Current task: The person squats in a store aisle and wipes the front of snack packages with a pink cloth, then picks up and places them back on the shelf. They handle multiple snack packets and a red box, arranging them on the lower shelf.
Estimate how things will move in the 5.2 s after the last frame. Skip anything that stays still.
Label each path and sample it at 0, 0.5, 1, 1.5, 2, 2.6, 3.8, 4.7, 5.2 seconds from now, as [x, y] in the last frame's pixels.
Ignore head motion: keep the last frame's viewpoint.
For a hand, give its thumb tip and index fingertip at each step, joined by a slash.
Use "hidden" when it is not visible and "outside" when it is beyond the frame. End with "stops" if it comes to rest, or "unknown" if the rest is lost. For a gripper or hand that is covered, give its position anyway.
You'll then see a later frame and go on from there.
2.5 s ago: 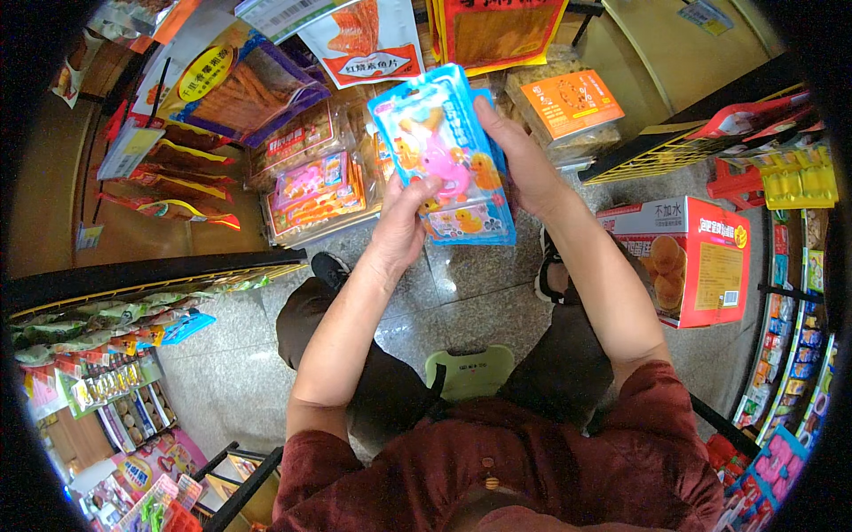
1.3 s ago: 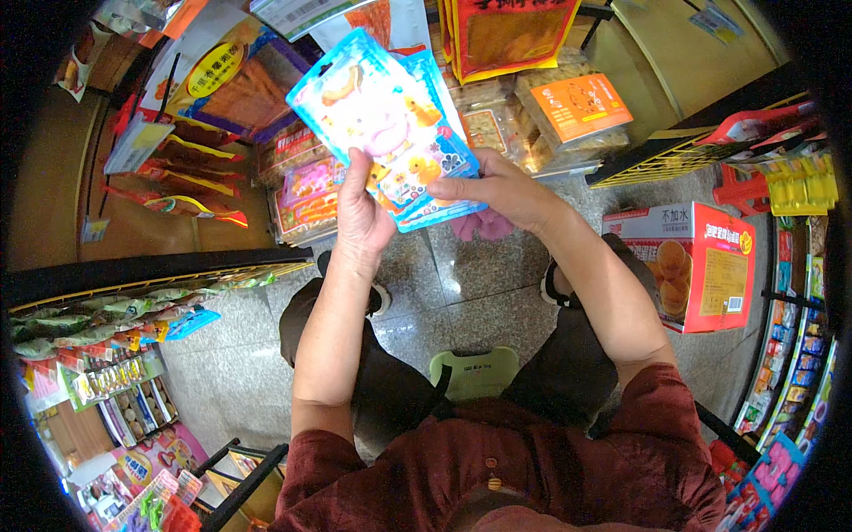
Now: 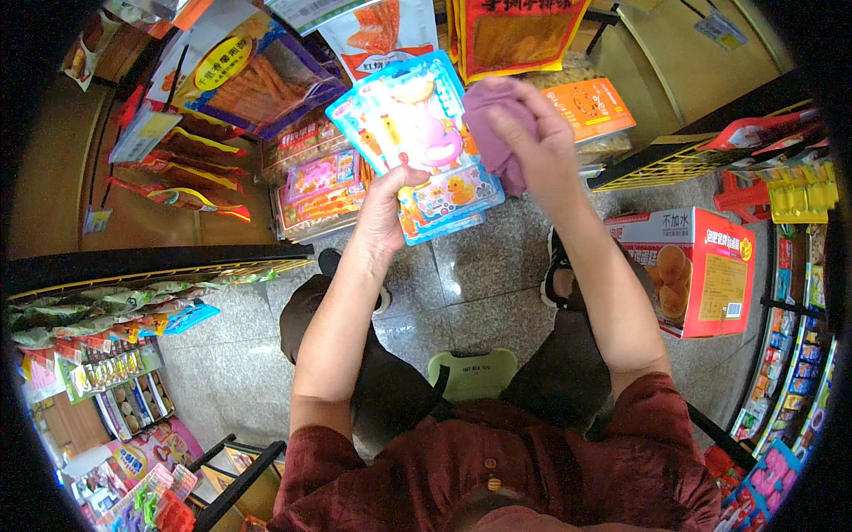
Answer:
pink cloth: [495, 122] [471, 177] [459, 154] [469, 144] [453, 153] [443, 169] [477, 161] [490, 185] [507, 195]
stack of blue cartoon snack packets: [419, 149] [415, 156] [454, 151] [451, 156] [451, 153] [413, 144] [420, 159] stops
left hand: [421, 174]/[430, 144] [404, 176]/[414, 146] [453, 193]/[453, 165] [454, 195]/[452, 160] [450, 184]/[454, 149] [410, 168]/[419, 149] [420, 175]/[421, 147] [388, 135]/[430, 129] [378, 134]/[422, 126]
right hand: [493, 111]/[485, 95] [453, 171]/[449, 160] [446, 176]/[438, 161] [445, 177]/[437, 158] [437, 192]/[428, 177] [432, 212]/[419, 200] [449, 157]/[460, 142] [456, 161]/[479, 121] [473, 141]/[467, 141]

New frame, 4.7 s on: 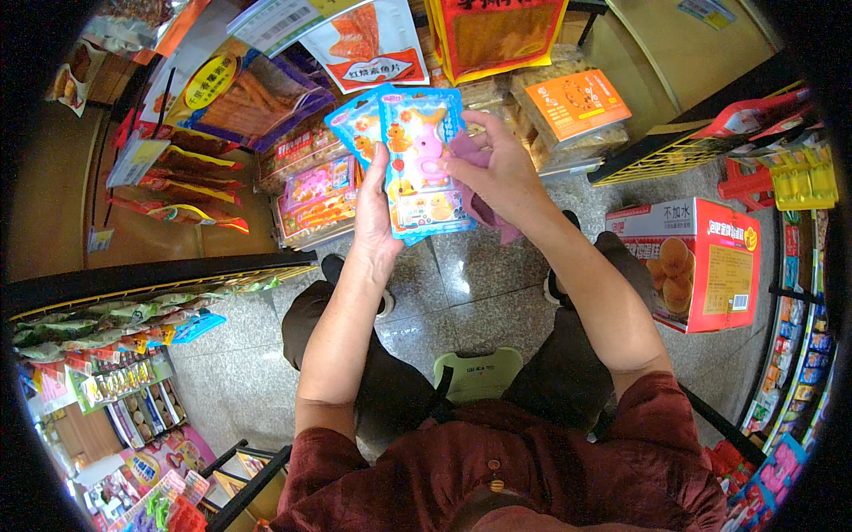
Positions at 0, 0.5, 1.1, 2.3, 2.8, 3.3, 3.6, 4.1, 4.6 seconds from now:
pink cloth: [479, 186] [496, 196] [526, 166] [447, 150] [444, 178] [459, 176] [483, 145] [496, 197] [566, 158]
stack of blue cartoon snack packets: [415, 162] [410, 159] [381, 148] [459, 176] [422, 149] [410, 156] [419, 158] [429, 153] [418, 155]
left hand: [374, 143]/[417, 133] [364, 142]/[409, 131] [335, 146]/[372, 125] [442, 182]/[455, 187] [389, 160]/[430, 158] [377, 148]/[399, 140] [385, 148]/[415, 146] [399, 143]/[421, 142] [383, 135]/[407, 133]
right hand: [443, 164]/[466, 122] [458, 143]/[453, 143] [503, 116]/[497, 116] [426, 187]/[423, 168] [409, 232]/[393, 207] [456, 148]/[455, 131] [464, 136]/[463, 124] [459, 156]/[461, 143] [551, 100]/[550, 90]

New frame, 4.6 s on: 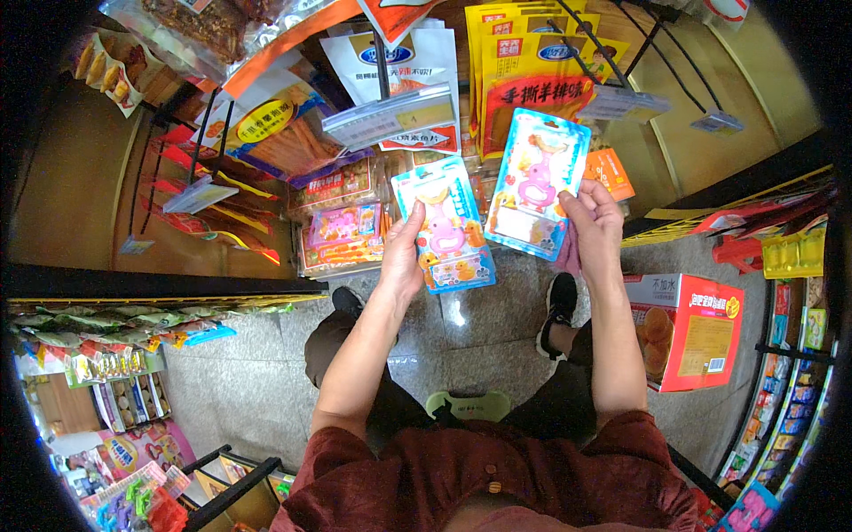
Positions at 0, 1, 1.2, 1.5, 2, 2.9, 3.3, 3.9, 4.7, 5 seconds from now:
pink cloth: [570, 246] [523, 255] [522, 221] [490, 212] [476, 246] [492, 303] [525, 304] [560, 303] [617, 208] [615, 201]
stack of blue cartoon snack packets: [445, 225] [463, 242] [467, 240] [473, 249] [448, 213] [444, 235] [469, 239] [447, 236] [431, 227] [426, 224]
blue cartoon snack packet: hidden hidden hidden hidden hidden hidden hidden [559, 221] [659, 142] [661, 138]
left hand: [418, 204]/[437, 202] [439, 216]/[457, 218] [449, 218]/[465, 220] [459, 234]/[477, 234] [404, 200]/[428, 191] [401, 205]/[428, 201] [435, 218]/[456, 222] [438, 229]/[453, 225] [414, 212]/[434, 208] [407, 207]/[431, 204]
right hand: [565, 194]/[566, 184] [513, 216]/[505, 205] [535, 203]/[529, 190] [479, 210]/[478, 192] [459, 268]/[459, 257] [470, 262]/[460, 270] [529, 257]/[519, 255] [572, 248]/[565, 246] [655, 168]/[650, 162] [654, 161]/[649, 148]

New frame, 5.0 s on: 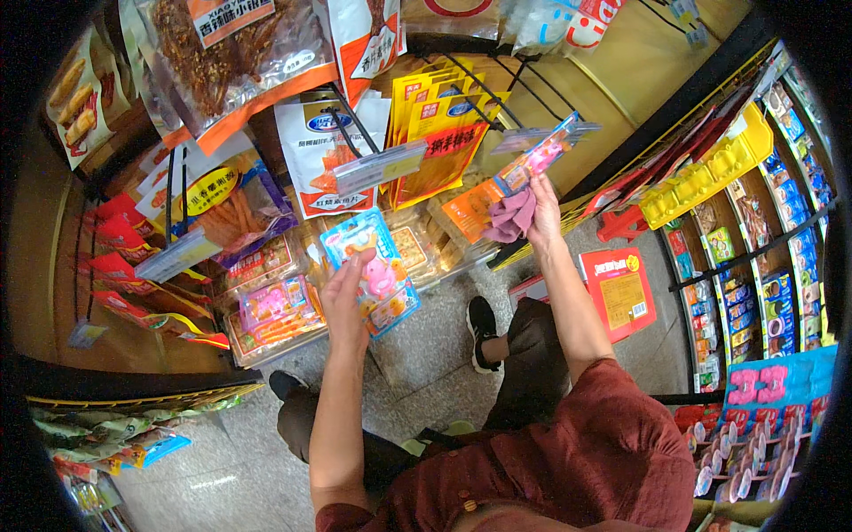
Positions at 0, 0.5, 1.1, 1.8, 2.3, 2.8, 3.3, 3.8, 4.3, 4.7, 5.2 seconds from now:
pink cloth: [511, 215] [528, 224] [529, 224] [516, 189] [497, 175] [435, 301] [436, 301] [437, 300] [453, 277] [446, 279] [446, 299]
stack of blue cartoon snack packets: [371, 271] [372, 273] [376, 273] [374, 273] [380, 274] [383, 285] [383, 275] [379, 275] [364, 268] [372, 274] [353, 270]
blue cartoon snack packet: [538, 156] [540, 161] [558, 165] [510, 122] [495, 80] stops
blue cartoon snack packet: hidden hidden hidden hidden hidden hidden hidden hidden [399, 250] [389, 257] [367, 254]
left hand: [354, 259]/[370, 254] [356, 260]/[373, 256] [365, 261]/[377, 256] [363, 261]/[377, 255] [370, 262]/[379, 256] [382, 276]/[379, 263] [347, 259]/[360, 250] [337, 269]/[363, 258] [336, 261]/[345, 249] [364, 263]/[359, 253] [344, 259]/[334, 250]
right hand: [536, 175]/[529, 166] [546, 186]/[540, 180] [548, 182]/[537, 172] [526, 147]/[519, 147] [521, 150]/[525, 149] [411, 253]/[398, 266] [406, 267]/[406, 255] [405, 266]/[405, 273] [420, 241]/[415, 245] [415, 246]/[410, 254] [409, 279]/[409, 284]

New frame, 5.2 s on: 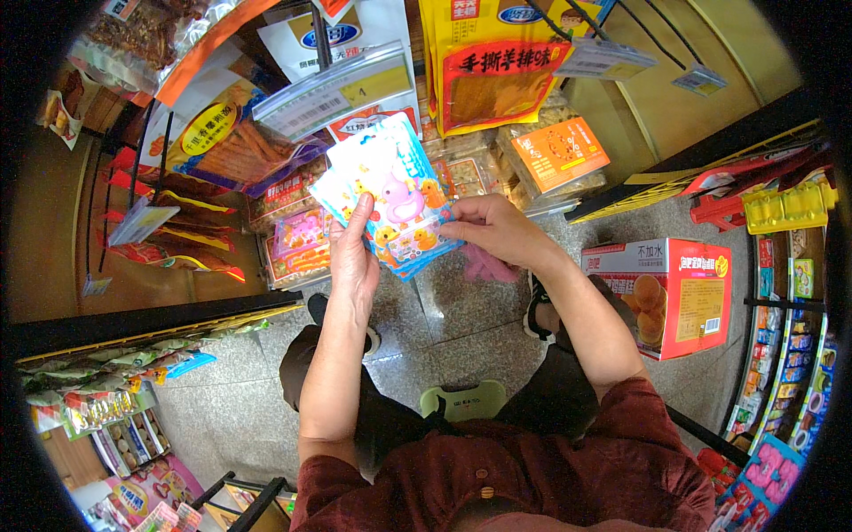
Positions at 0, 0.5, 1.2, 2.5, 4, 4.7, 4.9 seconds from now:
pink cloth: [487, 262] [493, 247] [594, 220] [603, 210] [580, 132] [548, 158] [542, 191]
stack of blue cartoon snack packets: [379, 210] [388, 206] [402, 226] [411, 226] [427, 233] stops
blue cartoon snack packet: [397, 193] [413, 184] [647, 157] [644, 132] [602, 36] [590, 12] [590, 12]
left hand: [366, 197]/[361, 184] [378, 201]/[367, 187] [391, 214]/[386, 196] [403, 210]/[403, 201] [418, 216]/[417, 205] [404, 213]/[401, 199] [403, 213]/[404, 198]
right hand: [444, 230]/[447, 234] [457, 200]/[453, 200] [630, 171]/[619, 169] [649, 175]/[634, 156] [611, 99]/[613, 91] [552, 104]/[548, 106] [513, 143]/[513, 158]

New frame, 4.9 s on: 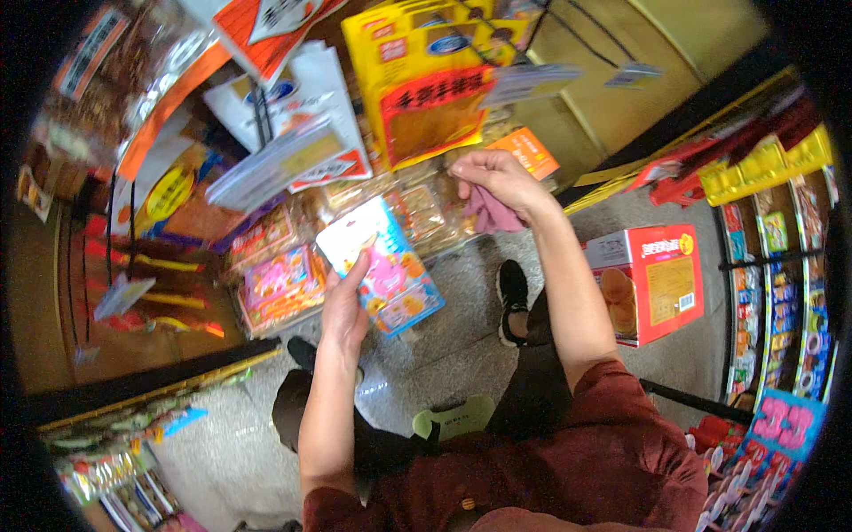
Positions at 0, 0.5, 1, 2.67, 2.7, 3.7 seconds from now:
pink cloth: [491, 210] [460, 258] [483, 233] [564, 245] [563, 243] [551, 241]
stack of blue cartoon snack packets: [382, 266] [402, 265] [427, 224] [552, 89] [555, 88] [536, 83]
left hand: [362, 253]/[361, 238] [373, 244]/[391, 236] [417, 263]/[416, 242] [584, 88]/[579, 82] [589, 87]/[584, 78] [573, 64]/[582, 52]
right hand: [457, 169]/[460, 183] [416, 229]/[407, 223] [457, 177]/[449, 178] [503, 247]/[505, 236] [502, 245]/[503, 233] [488, 243]/[493, 229]

